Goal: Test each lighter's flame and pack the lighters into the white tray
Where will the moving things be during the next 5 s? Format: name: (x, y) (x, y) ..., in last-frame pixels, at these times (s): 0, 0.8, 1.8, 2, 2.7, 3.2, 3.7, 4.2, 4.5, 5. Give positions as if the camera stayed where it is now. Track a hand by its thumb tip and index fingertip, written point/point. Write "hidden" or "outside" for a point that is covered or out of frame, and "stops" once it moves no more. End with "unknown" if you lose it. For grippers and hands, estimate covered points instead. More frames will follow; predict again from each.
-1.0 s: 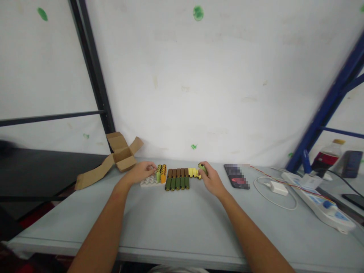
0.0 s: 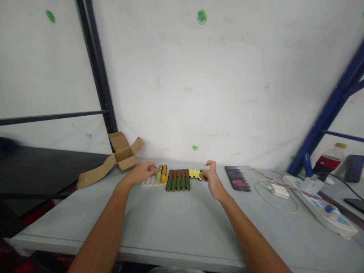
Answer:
light green lighter: (202, 175) (201, 176) (187, 181) (172, 170) (157, 176) (158, 177) stops
dark green lighter: (188, 184) (188, 184) (188, 184) (188, 184) (188, 184) (188, 185) (194, 184) (196, 184) (196, 184) (202, 171)
left hand: (158, 170)/(157, 173) (160, 171)/(158, 174) (186, 181)/(187, 180) (171, 171)/(170, 171) (160, 178)/(153, 178) (159, 178)/(154, 179) (157, 180)/(153, 180) (160, 180)/(154, 180) (161, 178)/(155, 177) (162, 178)/(156, 177)
right hand: (204, 169)/(205, 167) (203, 173)/(204, 168) (185, 187)/(188, 177) (188, 181)/(194, 169) (193, 186)/(191, 184) (190, 190)/(184, 183) (198, 187)/(194, 183) (200, 188)/(194, 186) (199, 188)/(195, 186) (198, 173)/(196, 171)

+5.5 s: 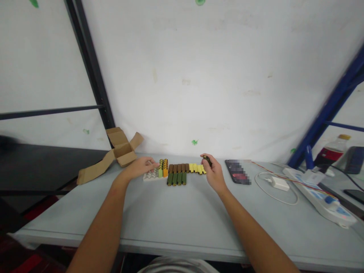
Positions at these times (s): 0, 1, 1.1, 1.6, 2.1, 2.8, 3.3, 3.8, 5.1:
dark green lighter: (208, 161) (204, 167) (204, 167) (203, 169) (196, 172) (187, 176) (151, 157) (156, 162) (156, 164)
left hand: (161, 166)/(156, 169) (160, 161)/(157, 166) (160, 161)/(157, 166) (161, 163)/(158, 167) (160, 162)/(157, 166) (182, 175)/(182, 173) (154, 156)/(152, 154) (160, 163)/(159, 161) (158, 168)/(159, 166)
right hand: (203, 160)/(200, 157) (206, 162)/(207, 162) stops

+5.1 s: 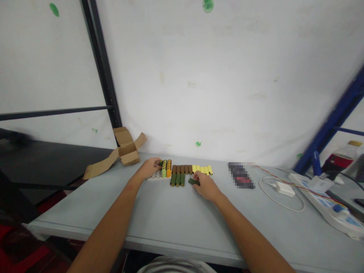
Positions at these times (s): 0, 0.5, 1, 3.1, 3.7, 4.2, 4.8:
dark green lighter: (194, 182) (204, 167) (203, 171) hidden (157, 153) (158, 163) (160, 164)
left hand: (162, 168)/(163, 166) (162, 166)/(164, 165) (162, 166)/(164, 166) (179, 164)/(180, 162) (157, 152)/(156, 153) (157, 163)/(155, 164) (162, 166)/(160, 167)
right hand: (197, 186)/(193, 180) (201, 166)/(200, 169) (203, 164)/(203, 174) unknown

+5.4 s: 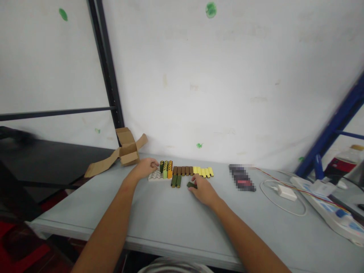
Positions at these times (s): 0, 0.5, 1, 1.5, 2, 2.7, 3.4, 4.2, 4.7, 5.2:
dark green lighter: (192, 185) (203, 173) (204, 168) (203, 170) hidden hidden (198, 183) (179, 168) (156, 161) (160, 167)
left hand: (155, 169)/(158, 167) (158, 169)/(162, 163) (162, 171)/(165, 166) (160, 172)/(165, 167) (161, 172)/(166, 167) (162, 171)/(166, 167) (159, 168)/(163, 164) (181, 169)/(181, 167) (157, 163)/(154, 165) (162, 170)/(158, 170)
right hand: (191, 189)/(191, 182) (196, 174)/(196, 173) (198, 169)/(202, 170) (200, 171)/(198, 174) (201, 169)/(204, 179) (197, 172)/(200, 183) (199, 170)/(193, 182) (188, 189)/(192, 171) (191, 188)/(187, 182) (190, 189)/(186, 186)

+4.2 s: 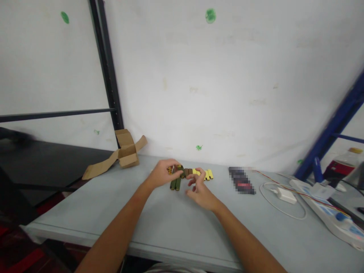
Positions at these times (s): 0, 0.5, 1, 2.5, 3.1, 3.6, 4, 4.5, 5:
dark green lighter: (179, 171) (155, 164) (159, 170) stops
dark green lighter: (178, 184) (178, 184) (178, 184) (196, 184) (203, 172) (201, 180) (201, 181) (194, 182) (178, 176)
left hand: (181, 171)/(180, 170) (156, 166)/(153, 167) (162, 173)/(157, 172) (155, 170)/(158, 161) (158, 169)/(160, 163) (160, 169)/(161, 166) (160, 168)/(161, 166) (164, 162)/(165, 160) (176, 174)/(175, 173)
right hand: (187, 191)/(191, 173) (191, 191)/(186, 185) (190, 192)/(186, 188) (197, 188)/(194, 185) (197, 171)/(196, 174) (200, 173)/(200, 181) (201, 174)/(201, 177) (190, 187)/(194, 176) (185, 191)/(187, 174)

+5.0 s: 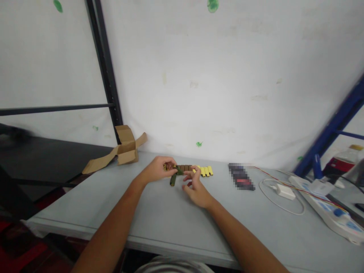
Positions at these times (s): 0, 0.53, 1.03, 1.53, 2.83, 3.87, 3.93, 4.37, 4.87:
dark green lighter: (178, 172) (158, 168) (159, 169) stops
dark green lighter: (173, 180) (173, 180) (173, 180) (178, 184) (204, 166) (197, 178) stops
left hand: (176, 171)/(175, 169) (160, 169)/(155, 168) (160, 171)/(155, 170) (160, 172)/(157, 170) (157, 167)/(158, 166) stops
right hand: (185, 187)/(186, 170) (188, 190)/(180, 184) (182, 192)/(175, 180) (182, 190)/(181, 187) (199, 165)/(197, 162) (198, 172)/(196, 173) (199, 170)/(196, 173) (198, 175)/(195, 173) (194, 175)/(195, 173)

